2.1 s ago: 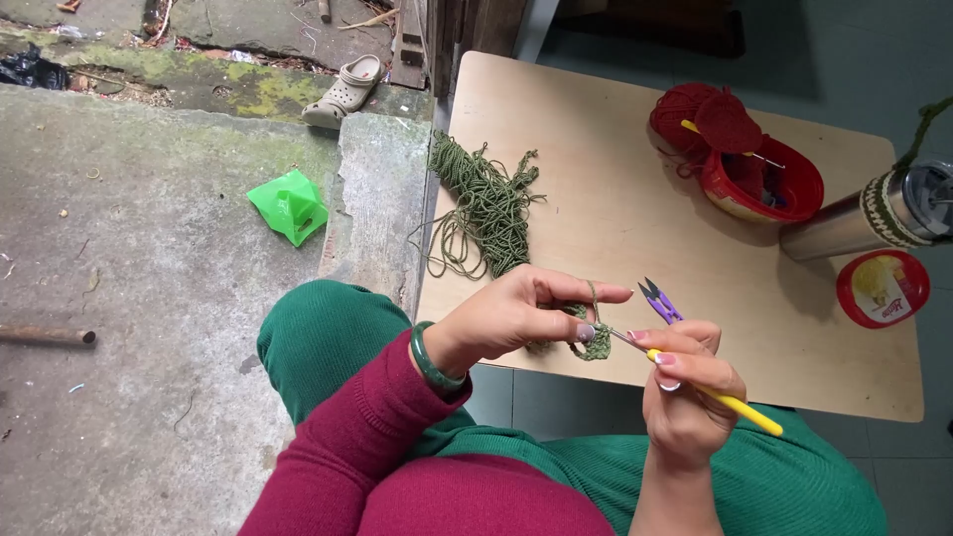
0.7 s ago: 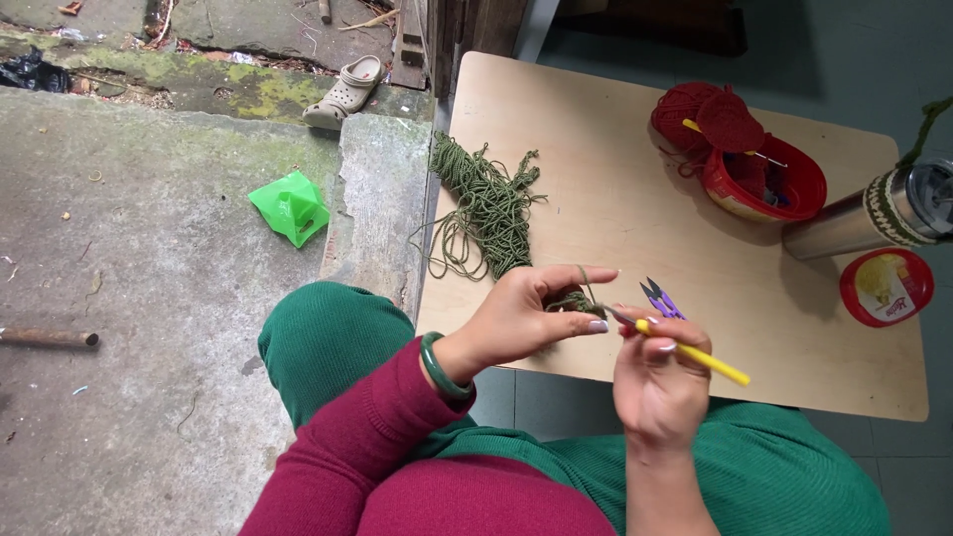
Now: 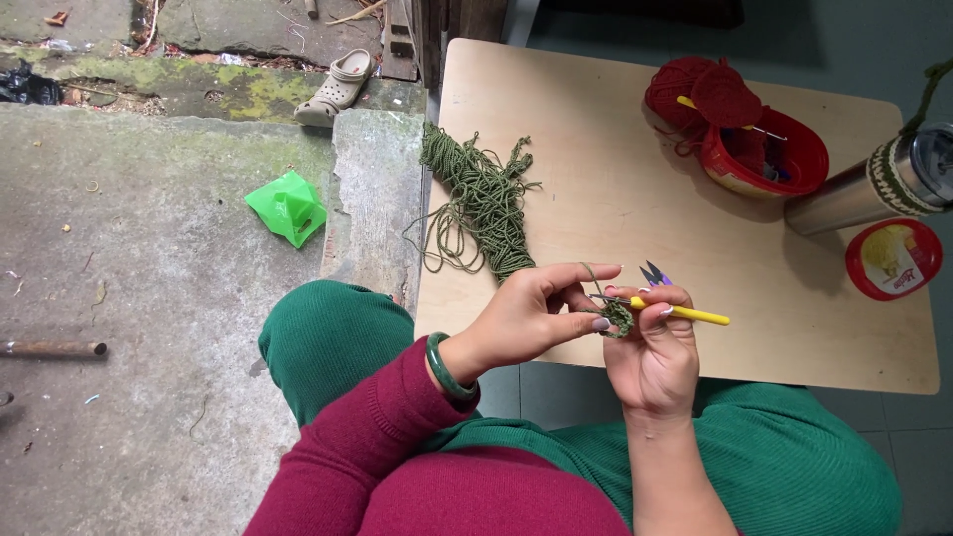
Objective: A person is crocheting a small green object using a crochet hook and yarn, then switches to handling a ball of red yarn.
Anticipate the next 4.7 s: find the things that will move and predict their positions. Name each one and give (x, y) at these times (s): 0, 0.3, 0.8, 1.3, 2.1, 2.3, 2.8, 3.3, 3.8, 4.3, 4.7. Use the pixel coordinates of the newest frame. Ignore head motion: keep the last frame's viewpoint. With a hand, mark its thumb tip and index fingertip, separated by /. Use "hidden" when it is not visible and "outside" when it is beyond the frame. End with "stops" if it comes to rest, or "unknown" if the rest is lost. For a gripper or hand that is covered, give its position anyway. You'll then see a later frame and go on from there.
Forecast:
yellow-handled crochet hook: (664, 310) (668, 313) (688, 351) (677, 326) (676, 320) (676, 323) (687, 343) (655, 370) (625, 373) (667, 345) (680, 327)
small green crochet piece: (615, 317) (601, 320) (632, 321) (605, 325) (614, 327) (610, 331) (592, 327) (590, 307) (590, 322) (585, 313) (595, 328)
left hand: (606, 323)/(618, 271) (585, 303)/(608, 268) (611, 319)/(619, 290) (586, 308)/(601, 292) (588, 328)/(604, 293) (589, 321)/(602, 299) (579, 306)/(593, 300) (576, 298)/(595, 277) (579, 320)/(616, 284) (568, 301)/(596, 269) (582, 323)/(606, 288)
right hand: (666, 305)/(652, 299) (661, 311)/(646, 304) (673, 337)/(662, 329) (678, 326)/(662, 319) (680, 321)/(663, 313) (680, 324)/(661, 318) (666, 337)/(648, 331) (630, 324)/(619, 329) (614, 338)/(599, 350) (635, 332)/(630, 331) (675, 327)/(661, 325)

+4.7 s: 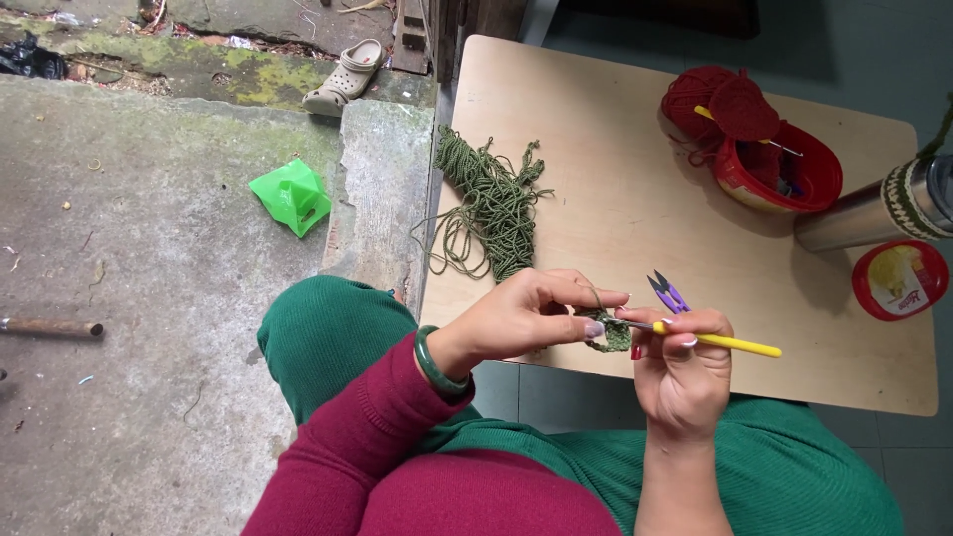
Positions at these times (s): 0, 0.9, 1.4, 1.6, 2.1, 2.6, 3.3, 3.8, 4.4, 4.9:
yellow-handled crochet hook: (694, 337) (690, 363) (685, 374) (691, 345) (681, 332) (682, 356) (706, 301) (728, 287) (742, 322) (754, 345)
small green crochet piece: (610, 333) (626, 322) (627, 329) (635, 322) (629, 329) (630, 330) (638, 306) (660, 284) (681, 295) (646, 309)
left hand: (597, 328)/(623, 294) (618, 314)/(609, 322) (615, 321)/(615, 327) (626, 325)/(616, 329) (618, 351)/(616, 323) (630, 330)/(625, 342) (628, 225)/(631, 250) (665, 279)/(697, 207) (673, 289)/(680, 210) (644, 298)/(675, 265)
right hand: (689, 337)/(675, 333) (661, 339)/(665, 343) (664, 342)/(658, 350) (670, 341)/(664, 324) (681, 333)/(668, 324) (656, 333)/(645, 327) (710, 300)/(690, 290) (735, 289)/(714, 278) (734, 329)/(733, 311) (727, 337)/(732, 337)

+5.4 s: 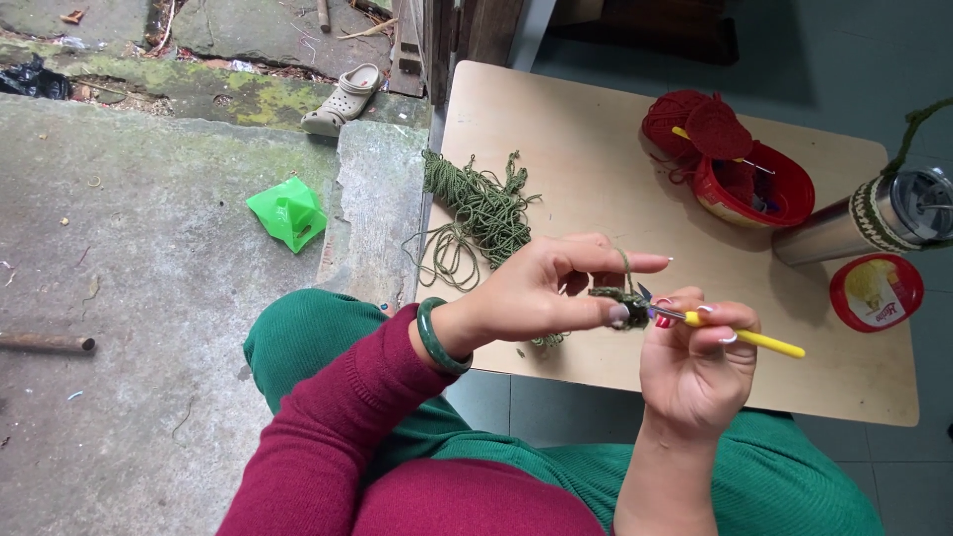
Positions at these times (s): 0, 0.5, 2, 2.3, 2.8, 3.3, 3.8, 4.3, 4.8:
yellow-handled crochet hook: (722, 329) (735, 350) (694, 339) (717, 353) (713, 308) (694, 309) (705, 318) (726, 343) (690, 377)
small green crochet piece: (625, 308) (610, 312) (633, 307) (664, 317) (669, 315) (649, 320) (633, 330) (620, 326) (618, 311)
left hand: (627, 316)/(658, 261) (620, 318)/(656, 272) (632, 303)/(649, 253) (657, 321)/(674, 292) (630, 301)/(641, 270) (631, 309)/(654, 276) (609, 313)/(643, 285) (595, 305)/(634, 277) (598, 294)/(630, 265)
right hand: (721, 326)/(707, 321) (706, 334)/(708, 335) (665, 319)/(653, 311) (704, 343)/(708, 338) (738, 313)/(720, 301) (717, 307)/(699, 300) (716, 321)/(690, 318) (701, 336)/(683, 331) (646, 339)/(642, 333)

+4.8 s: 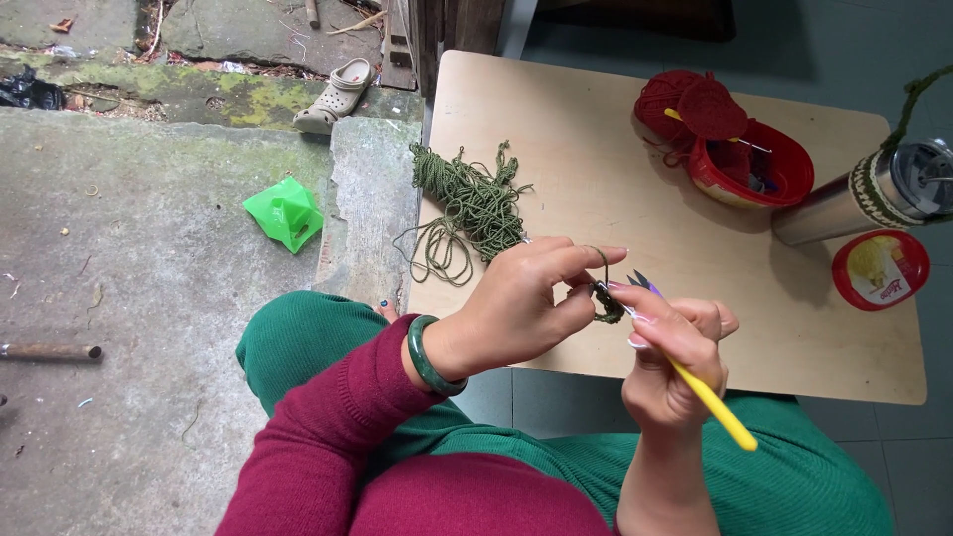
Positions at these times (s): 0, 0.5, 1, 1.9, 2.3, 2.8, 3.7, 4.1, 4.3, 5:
yellow-handled crochet hook: (681, 369) (674, 380) (652, 361) (705, 324) (697, 316) (691, 368) (681, 307) (684, 321) (685, 314) (696, 316)
small green crochet piece: (608, 304) (621, 303) (602, 307) (611, 300) (611, 313) (632, 328) (621, 308) (626, 322) (620, 330) (610, 309)
left hand: (586, 286)/(618, 256) (606, 290)/(633, 246) (606, 303)/(635, 255) (591, 278)/(613, 266) (619, 312)/(640, 269) (627, 330)/(639, 326) (611, 311)/(636, 264) (615, 334)/(646, 266) (598, 336)/(638, 276) (606, 299)/(618, 273)
right hand: (635, 331)/(631, 325) (635, 333)/(632, 338) (615, 338)/(616, 337) (697, 321)/(677, 308) (696, 315)/(680, 308) (661, 349)/(664, 348) (682, 312)/(665, 301) (683, 328)/(666, 314) (691, 325)/(665, 315) (693, 323)/(673, 309)

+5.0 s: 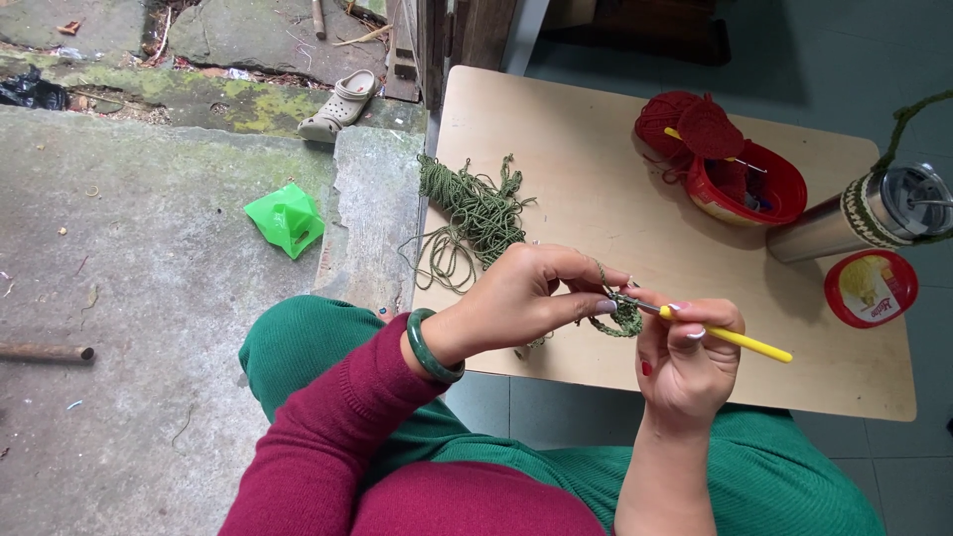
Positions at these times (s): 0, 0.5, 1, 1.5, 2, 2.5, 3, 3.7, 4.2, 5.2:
yellow-handled crochet hook: (700, 325) (706, 326) (708, 330) (723, 331) (686, 359) (707, 316) (706, 319) (724, 353) (736, 356) (728, 356)
small green crochet piece: (618, 316) (624, 321) (639, 311) (641, 311) (651, 303) (653, 308) (631, 322) (621, 326) (640, 322) (619, 326)
left hand: (614, 306)/(626, 281) (618, 310)/(617, 300) (628, 312)/(625, 297) (632, 312)/(636, 232) (641, 312)/(660, 259) (631, 306)/(628, 232) (616, 306)/(625, 236) (602, 303)/(622, 238) (613, 306)/(622, 231) (604, 311)/(626, 238)
right hand: (697, 331)/(678, 317) (703, 333)/(682, 321) (707, 335)/(694, 323) (729, 332)/(710, 318) (671, 322)/(661, 324) (715, 319)/(702, 310) (719, 320)/(703, 314) (699, 351)/(686, 336) (714, 345)/(714, 351) (701, 353)/(699, 349)

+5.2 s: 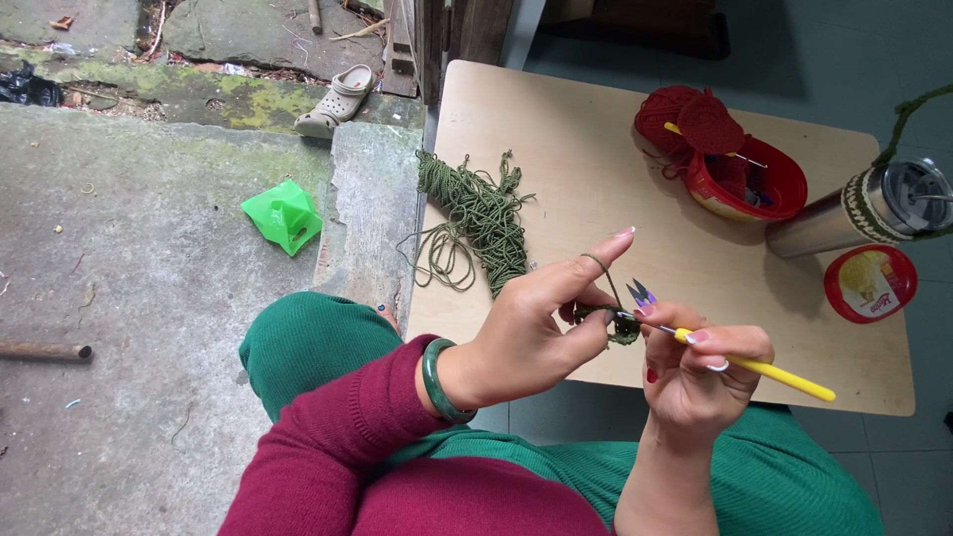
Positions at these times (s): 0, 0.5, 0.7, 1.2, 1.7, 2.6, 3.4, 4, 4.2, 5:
yellow-handled crochet hook: (730, 356) (722, 379) (722, 385) (694, 400) (683, 401) (670, 400) (712, 342) (695, 370) (665, 389) (710, 370)
small green crochet piece: (619, 326) (624, 328) (627, 328) (619, 322) (634, 320) (633, 357) (609, 324) (629, 331) (639, 341) (596, 349)
left hand: (605, 310)/(627, 237) (597, 309)/(639, 266) (605, 313)/(640, 265) (602, 307)/(637, 269) (616, 304)/(632, 268) (631, 345)/(642, 255) (609, 339)/(608, 310) (623, 328)/(646, 266) (635, 343)/(655, 285) (590, 339)/(634, 297)
right hand: (703, 353)/(700, 348) (688, 360)/(687, 362) (690, 360)/(684, 364) (655, 359)/(656, 367) (663, 367)/(658, 378) (648, 365)/(649, 380) (707, 337)/(689, 338) (657, 349)/(671, 352) (654, 360)/(645, 368) (692, 369)/(683, 366)

